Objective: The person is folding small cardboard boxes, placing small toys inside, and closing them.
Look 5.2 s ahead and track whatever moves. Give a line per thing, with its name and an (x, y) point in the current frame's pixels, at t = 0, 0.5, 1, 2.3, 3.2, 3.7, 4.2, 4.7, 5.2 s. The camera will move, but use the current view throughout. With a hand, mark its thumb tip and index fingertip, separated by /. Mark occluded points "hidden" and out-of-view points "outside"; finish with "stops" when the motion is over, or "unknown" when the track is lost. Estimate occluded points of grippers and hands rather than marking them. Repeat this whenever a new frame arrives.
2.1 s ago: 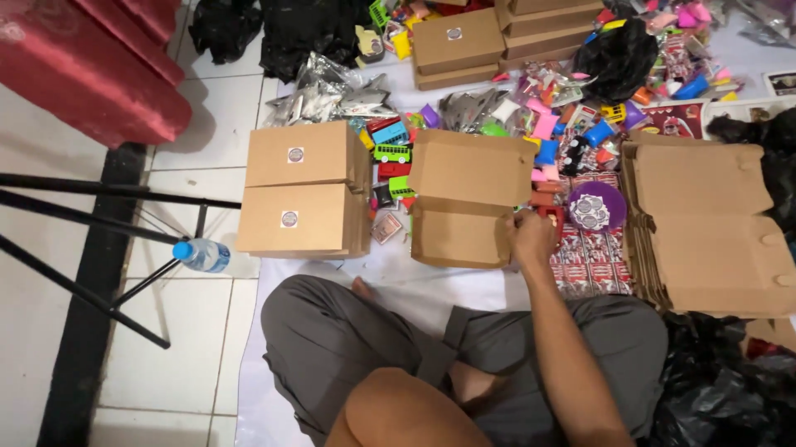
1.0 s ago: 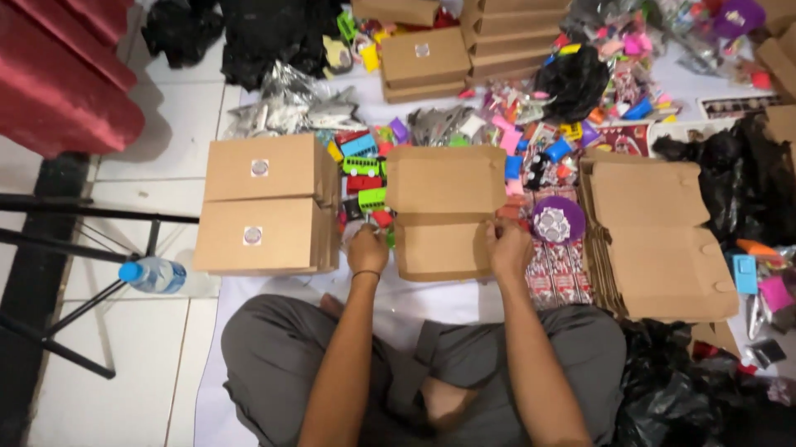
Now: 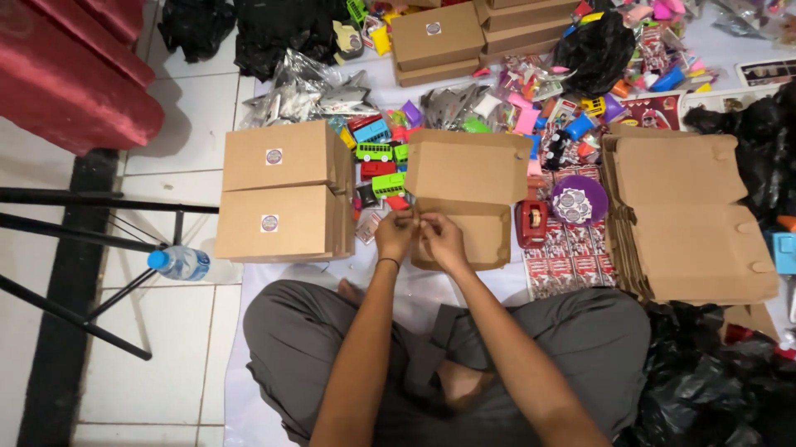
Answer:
open brown cardboard box: (464, 201) (472, 203) (468, 213) (475, 215) (478, 216) (475, 215) (476, 214) (472, 218) (456, 212)
left hand: (416, 223)/(412, 215) (416, 231)/(413, 217) (414, 229)/(413, 228) (421, 229)/(419, 224) (419, 226)/(419, 221) (421, 222)/(420, 217) (421, 226)/(421, 221) (421, 226)/(420, 228) (410, 230)/(408, 235)
right hand: (421, 224)/(420, 218) (419, 201)/(419, 207) (428, 230)/(427, 228) (431, 229)/(430, 227) (434, 223)/(433, 218) (432, 217)/(430, 217) (428, 224)/(429, 220) (427, 229)/(424, 227) (506, 204)/(507, 204)

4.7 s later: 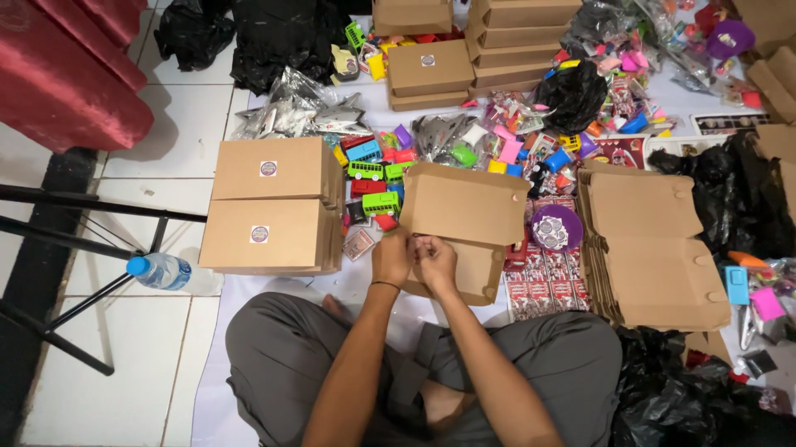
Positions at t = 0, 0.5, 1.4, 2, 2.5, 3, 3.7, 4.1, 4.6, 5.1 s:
open brown cardboard box: (460, 236) (445, 230) (446, 228) (443, 228) (441, 230) (431, 248) stops
left hand: (411, 241)/(410, 243) (400, 245)/(398, 251) (398, 235)/(401, 239) (395, 240)/(398, 244) (398, 242)/(399, 244) (487, 220)/(469, 229) (494, 221)/(484, 222) (488, 223)/(481, 225) (486, 224)/(486, 226) (491, 226)/(488, 226)
right hand: (416, 245)/(413, 243) (493, 223)/(495, 223) (490, 256)/(488, 252) (495, 236)/(497, 238) (501, 222)/(501, 213) (496, 232)/(498, 227) (500, 228)/(496, 219) (501, 219)/(499, 214) stops

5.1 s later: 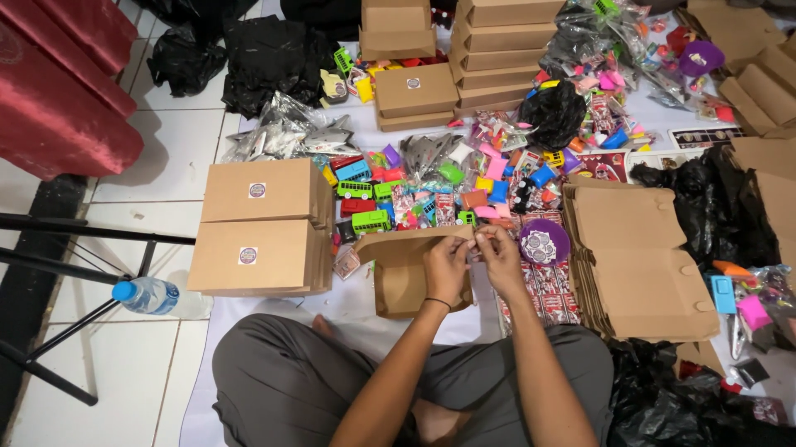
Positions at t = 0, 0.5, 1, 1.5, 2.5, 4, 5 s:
open brown cardboard box: (417, 267) (417, 267) (415, 269) (413, 270) (411, 272) (418, 270) (442, 256)
left hand: (471, 245)/(469, 245) (471, 243)/(470, 242) (467, 242)/(468, 241) (463, 244)/(467, 243) (466, 248)/(468, 243) (461, 237)/(464, 238) (389, 243)/(387, 234)
right hand: (480, 235)/(477, 231) (476, 237)/(475, 233) (478, 241)/(476, 236) (477, 246)/(476, 241) (475, 249)/(476, 245) (472, 245)/(476, 243) (493, 233)/(496, 236)

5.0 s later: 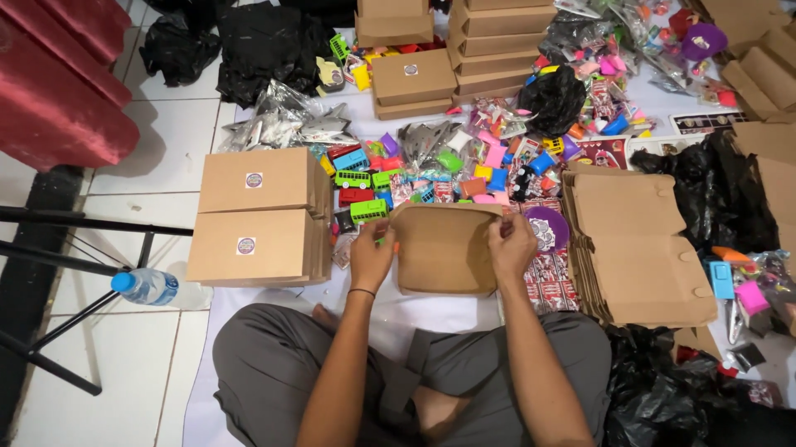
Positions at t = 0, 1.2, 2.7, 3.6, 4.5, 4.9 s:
right hand: (497, 222)/(500, 225) (445, 229)/(446, 223) (412, 226)/(413, 223) (408, 235)/(412, 231) stops

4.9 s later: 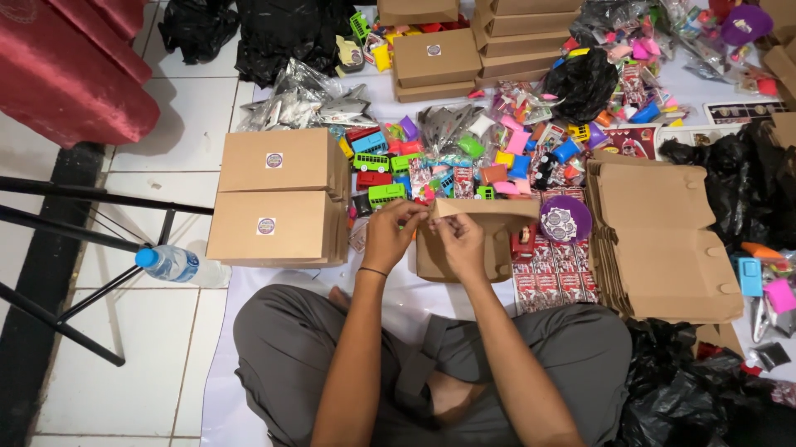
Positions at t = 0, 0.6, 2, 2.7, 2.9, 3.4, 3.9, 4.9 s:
open brown cardboard box: (473, 237) (476, 238) (456, 233) (455, 220) (437, 211) (436, 219) (454, 235) (450, 225)
left hand: (426, 217)/(428, 211) (427, 219)/(431, 212) (402, 203)/(397, 199) (385, 196)/(385, 189) (368, 198)/(367, 192) (364, 195)/(361, 193) (393, 214)/(388, 210) (431, 268)/(421, 243)
right hand: (436, 220)/(435, 217) (434, 224)/(434, 219) (501, 222)/(518, 194) (507, 219)/(511, 198) (509, 264)/(503, 256) (481, 271)/(491, 260) (521, 195)/(519, 189) (667, 323)/(680, 314)

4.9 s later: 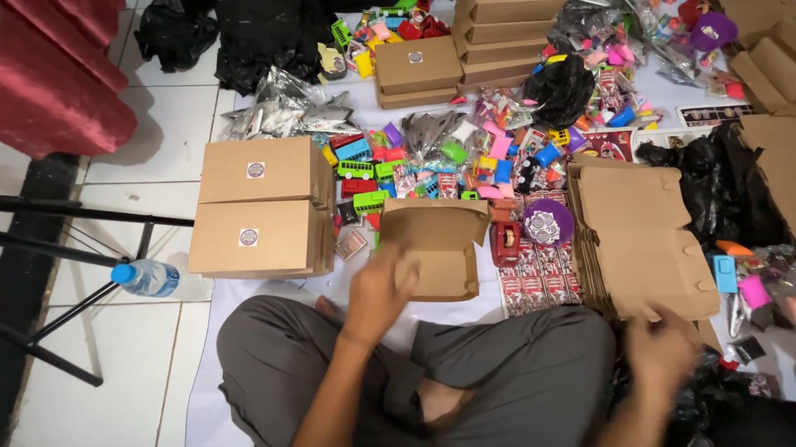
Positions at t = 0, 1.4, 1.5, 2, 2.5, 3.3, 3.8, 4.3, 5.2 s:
black plastic bag: (690, 385) (584, 269) (533, 274) (462, 264) (446, 320) (438, 329) (439, 329) (453, 279) (457, 307)
white toy airplane in clear packet: (433, 134) (433, 134) (433, 134) (433, 134) (433, 134) (433, 134) (442, 130) (470, 181) (463, 217)
left hand: (414, 271)/(404, 247) (461, 273)/(458, 227) (460, 248)/(456, 215) (425, 255)/(431, 238) (446, 288)/(436, 283) (455, 267)/(430, 289) (461, 284)/(454, 281) (375, 213)/(412, 223) (426, 237)/(423, 245)
right hand: (643, 320)/(655, 311) (659, 271)/(654, 240) (627, 265)/(611, 240) (520, 260)/(510, 236) (490, 206)/(498, 209) (435, 169)/(454, 165) (445, 132)/(449, 128) (537, 159)/(520, 162) (500, 223)/(502, 217)

